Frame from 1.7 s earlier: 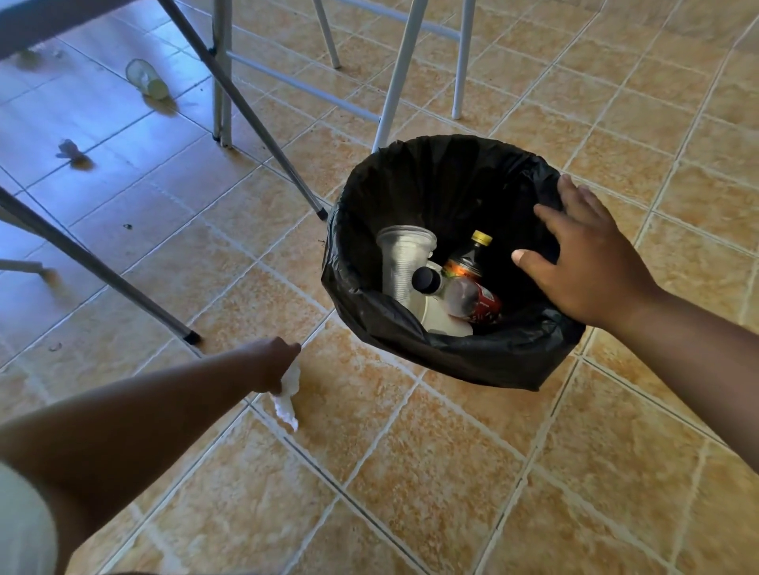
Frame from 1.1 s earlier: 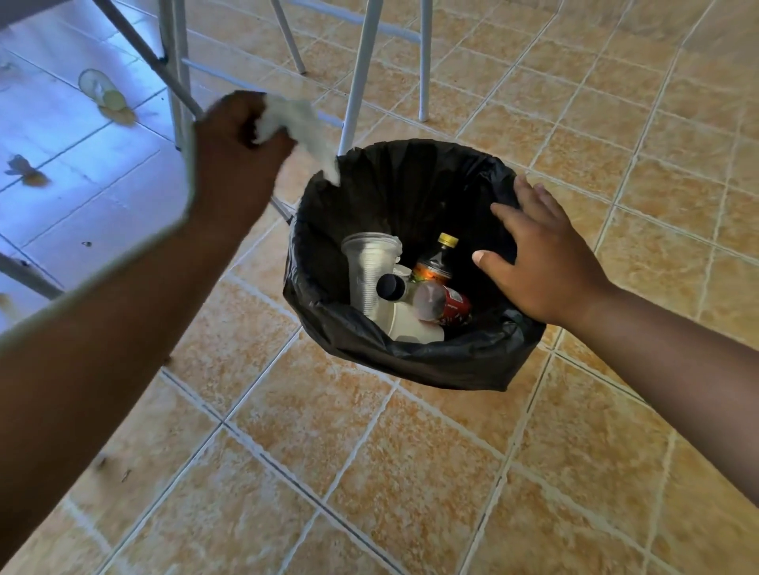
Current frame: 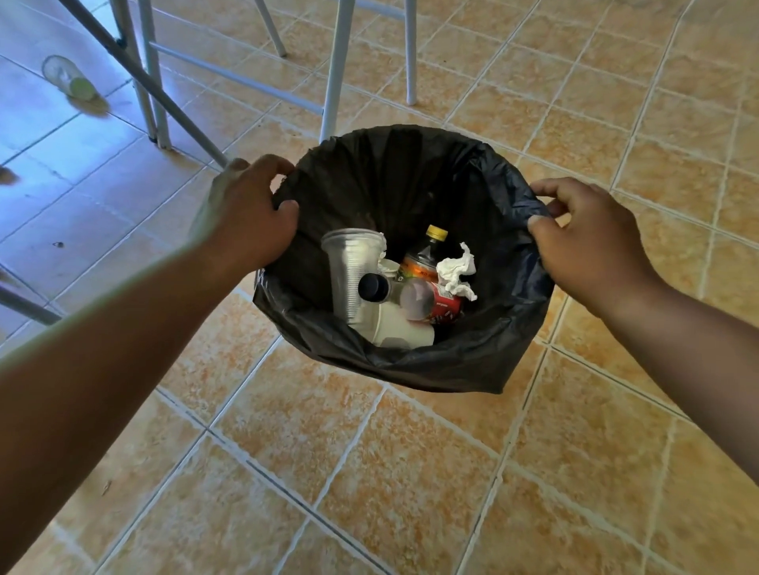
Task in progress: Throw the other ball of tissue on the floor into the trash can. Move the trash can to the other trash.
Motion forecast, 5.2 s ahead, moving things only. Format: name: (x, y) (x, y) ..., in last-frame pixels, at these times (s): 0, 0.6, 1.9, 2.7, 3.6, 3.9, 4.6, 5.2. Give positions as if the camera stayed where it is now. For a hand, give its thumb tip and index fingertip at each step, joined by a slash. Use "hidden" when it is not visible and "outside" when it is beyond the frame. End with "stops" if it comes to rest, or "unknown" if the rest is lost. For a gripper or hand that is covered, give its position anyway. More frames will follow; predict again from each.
trash can with black liner: (403, 257) (509, 205) hidden hidden hidden hidden outside outside
crumpled white tissue: (457, 274) (620, 211) hidden hidden hidden hidden outside outside
left hand: (293, 199)/(295, 166) (222, 78)/outside unknown
right hand: (534, 212)/(530, 182) outside unknown

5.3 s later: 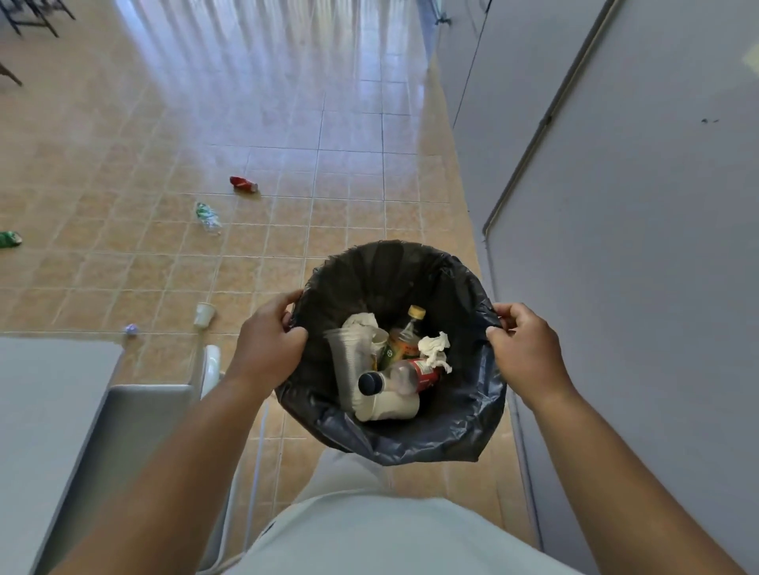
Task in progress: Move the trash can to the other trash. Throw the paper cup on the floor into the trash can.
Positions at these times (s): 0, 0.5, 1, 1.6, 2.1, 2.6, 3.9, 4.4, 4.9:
trash can with black liner: (393, 351) (336, 223) (295, 157) (209, 122) (136, 111) (147, 140) (121, 244) (124, 245) (126, 250)
crumpled white tissue: (435, 352) (375, 229) (324, 159) (237, 124) (165, 113) (161, 138) (135, 237) (135, 237) (138, 243)
left hand: (297, 332)/(309, 292) (246, 197)/(252, 165) (219, 140)/(212, 116) (133, 110)/(120, 88) (53, 97)/(31, 81) (91, 138)/(64, 132) (101, 259)/(80, 259) (107, 245)/(81, 251) (105, 246)/(84, 252)
right hand: (493, 324)/(488, 309) (403, 173)/(399, 162) (334, 89)/(324, 81) (229, 55)/(218, 51) (152, 46)/(144, 44) (135, 77)/(125, 79) (120, 211)/(109, 207) (124, 221)/(106, 209) (125, 221)/(106, 208)

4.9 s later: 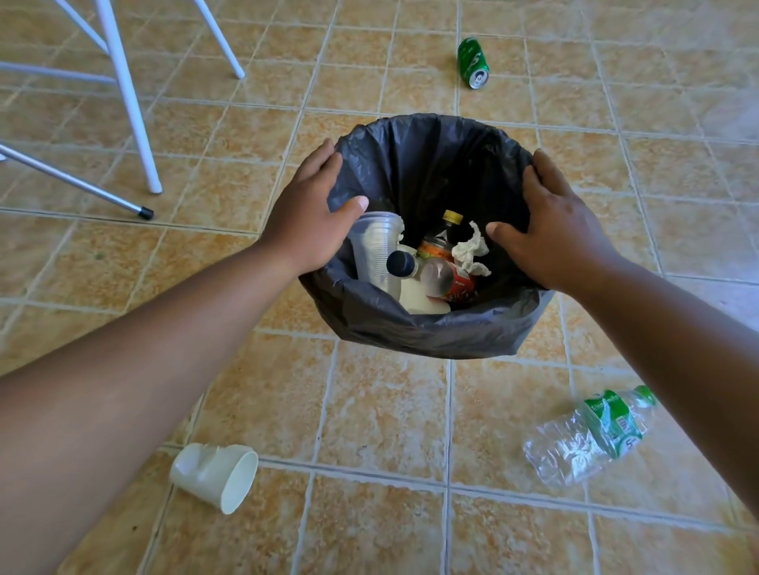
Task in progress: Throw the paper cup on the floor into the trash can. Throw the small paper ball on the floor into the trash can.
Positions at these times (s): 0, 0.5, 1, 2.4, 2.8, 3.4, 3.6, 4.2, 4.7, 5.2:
white paper cup: (215, 475) (215, 475) (215, 475) (224, 138) (406, 218) (406, 240) stops
small paper ball: (238, 290) (238, 290) (238, 290) (238, 290) (238, 290) (238, 290) (238, 290) (239, 280) (240, 178) (408, 328)
left hand: (361, 195)/(336, 149) (352, 197)/(326, 151) (330, 212)/(304, 165) (227, 167)/(180, 111) (369, 228)/(360, 177) (323, 201)/(302, 163) (267, 161)/(286, 159) (252, 304)/(254, 280) (253, 178)/(240, 163) (417, 275)/(423, 232)
right hand: (488, 223)/(531, 161) (479, 230)/(521, 165) (462, 243)/(497, 179) (467, 243)/(499, 184) (469, 241)/(504, 180) (465, 239)/(504, 177) (468, 236)/(504, 173) (468, 239)/(507, 177) (467, 239)/(502, 174) (466, 233)/(505, 174)

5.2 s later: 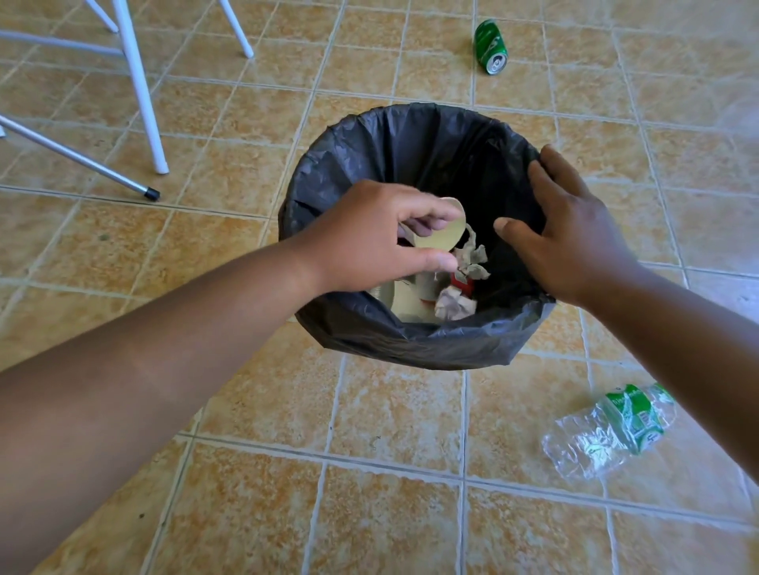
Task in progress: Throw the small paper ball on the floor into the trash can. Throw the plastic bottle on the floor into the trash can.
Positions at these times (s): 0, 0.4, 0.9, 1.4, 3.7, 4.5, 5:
trash can with black liner: (417, 237) (417, 237) (448, 237) (631, 254) outside stops
crumpled white tissue: (471, 258) (471, 258) (487, 261) (652, 288) outside hidden hidden
white paper cup: (441, 225) (441, 225) (444, 227) (606, 243) outside stops
small paper ball: (454, 305) (454, 305) (477, 325) (686, 352) outside stops
clear plastic bottle with green label: (610, 430) (610, 430) (610, 430) (610, 430) outside outside outside
left hand: (451, 255)/(457, 211) (336, 177)/(319, 131) (322, 200)/(332, 140) (498, 198)/(518, 142) (667, 185)/(623, 136) (728, 200)/(679, 144) outside/(751, 163)
right hand: (498, 215)/(540, 153) (499, 217)/(539, 154) (576, 218)/(556, 163) outside outside outside outside

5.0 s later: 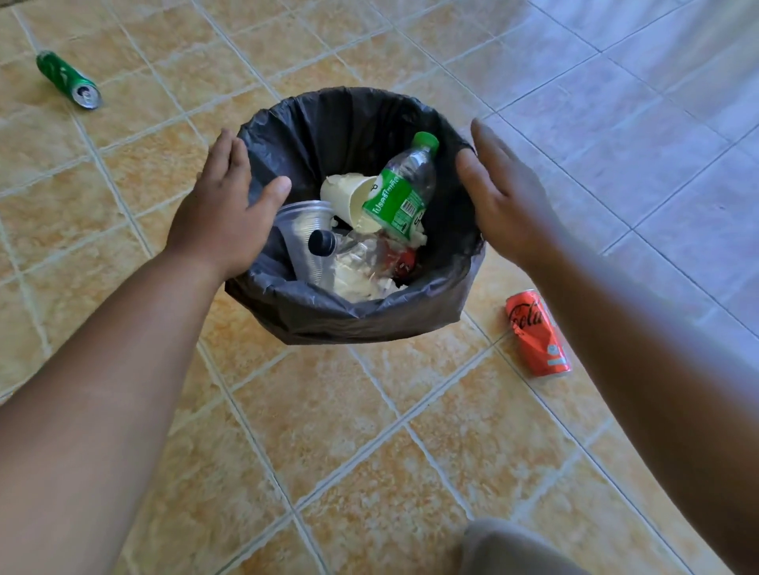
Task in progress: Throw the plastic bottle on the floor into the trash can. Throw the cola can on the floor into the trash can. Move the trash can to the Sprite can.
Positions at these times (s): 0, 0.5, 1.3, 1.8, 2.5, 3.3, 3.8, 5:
trash can with black liner: (356, 216) (356, 216) (356, 216) (356, 216) (346, 217) hidden hidden outside
white paper cup: (350, 199) (350, 199) (350, 199) (350, 199) (338, 193) hidden hidden outside
small paper ball: (292, 309) (292, 309) (292, 309) (292, 309) (359, 282) hidden hidden outside
clear plastic bottle with green label: (388, 213) (388, 213) (388, 213) (388, 213) (359, 220) hidden hidden outside
red cola can: (537, 333) (534, 333) (345, 180) (297, 205) (287, 213) hidden hidden outside
left hand: (283, 177)/(237, 133) (281, 183)/(236, 134) (266, 164)/(237, 133) (265, 164)/(235, 131) (221, 212)/(220, 163) unknown
right hand: (464, 155)/(476, 126) (524, 351)/(549, 319) (325, 165)/(365, 170) (443, 183)/(462, 137) (467, 207)/(450, 142) unknown

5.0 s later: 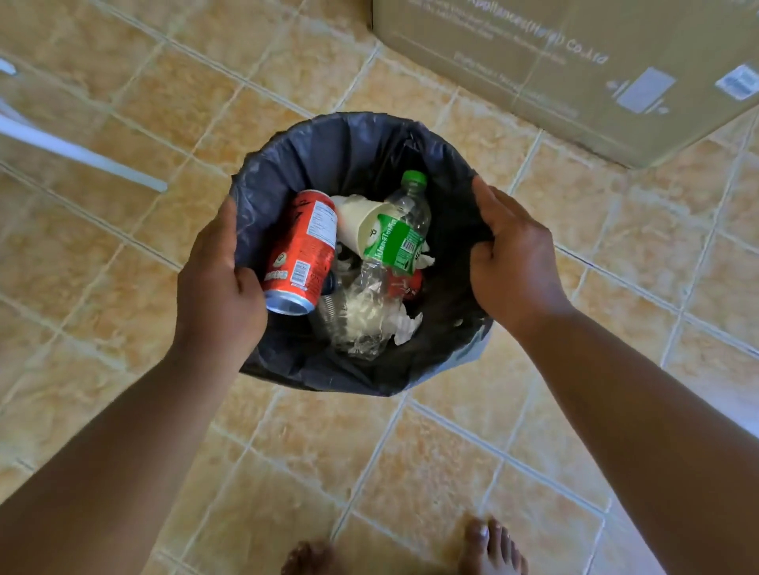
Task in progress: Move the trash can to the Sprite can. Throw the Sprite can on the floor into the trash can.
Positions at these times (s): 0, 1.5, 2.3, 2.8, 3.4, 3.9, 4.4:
trash can with black liner: (362, 253) (361, 217) stops
white paper cup: (357, 223) (350, 185) stops
small paper ball: (404, 326) (400, 280) (400, 280) (400, 280) hidden hidden hidden
clear plastic bottle with green label: (385, 261) (377, 211) stops
red cola can: (301, 253) (307, 207) (307, 207) (307, 207) (307, 207) (307, 207) (300, 209)
green Sprite can: (476, 308) (476, 308) (463, 334) (564, 65) (406, 240) stops
left hand: (230, 268)/(222, 198) (287, 198)/(235, 150) (287, 195)/(235, 147) (285, 190)/(236, 145) (286, 191)/(237, 144) (289, 195)/(238, 145) (234, 194)/(222, 176)
right hand: (497, 244)/(482, 181) (469, 183)/(467, 133) (463, 288)/(473, 275) outside (444, 182)/(456, 137) (448, 183)/(456, 133) (472, 185)/(463, 163)

